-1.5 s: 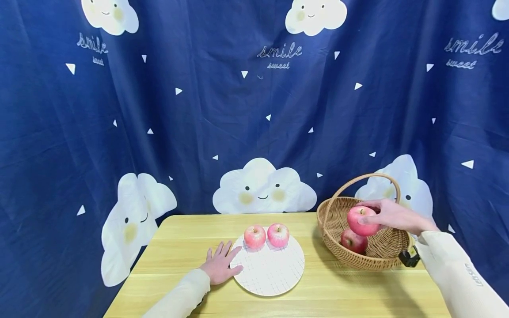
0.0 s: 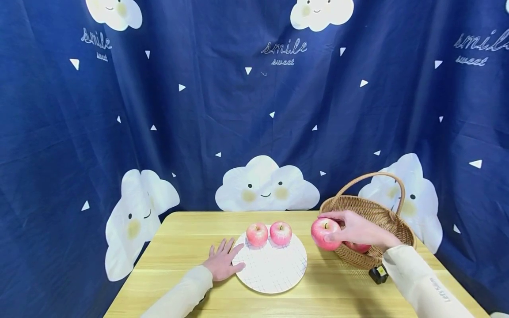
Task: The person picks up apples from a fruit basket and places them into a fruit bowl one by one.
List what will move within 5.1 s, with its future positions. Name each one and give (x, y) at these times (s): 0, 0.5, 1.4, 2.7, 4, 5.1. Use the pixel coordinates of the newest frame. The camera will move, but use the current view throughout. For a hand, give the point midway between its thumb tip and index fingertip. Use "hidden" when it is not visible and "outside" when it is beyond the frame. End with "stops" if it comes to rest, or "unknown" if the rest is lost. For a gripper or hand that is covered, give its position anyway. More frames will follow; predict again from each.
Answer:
red apple: (326, 234) (316, 238) (296, 245) (272, 251) (264, 257) (262, 258)
right hand: (321, 229) (310, 233) (289, 240) (264, 247) (257, 253) (273, 247)

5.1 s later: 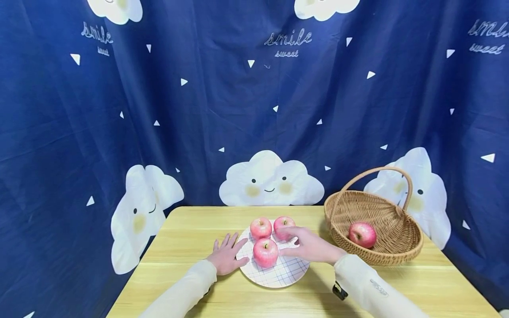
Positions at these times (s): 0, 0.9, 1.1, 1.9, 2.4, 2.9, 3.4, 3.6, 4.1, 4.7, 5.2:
right hand: (277, 243) (309, 228) (318, 223) (347, 213) (354, 215) (359, 219) (363, 223) (365, 225) (365, 230) (363, 233) (362, 233)

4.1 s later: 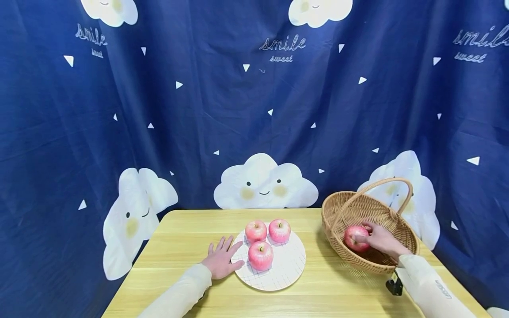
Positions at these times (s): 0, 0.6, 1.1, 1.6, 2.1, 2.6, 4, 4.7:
red apple: (356, 238) (356, 239) (356, 239) (356, 238) (356, 233) (353, 227) (353, 223) (348, 226)
right hand: (358, 231) (356, 234) (355, 234) (353, 233) (355, 228) (351, 222) (350, 217) (344, 221)

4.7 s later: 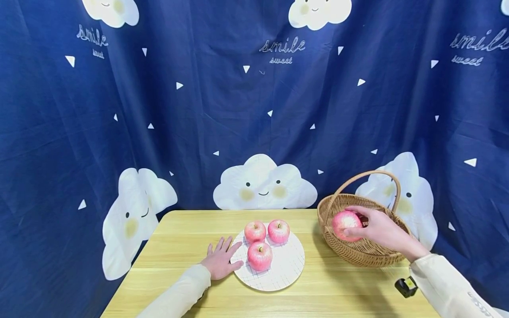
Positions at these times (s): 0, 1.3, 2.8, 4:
red apple: (347, 226) (322, 241) (298, 249) (290, 255)
right hand: (343, 221) (318, 237) (294, 244) (284, 250)

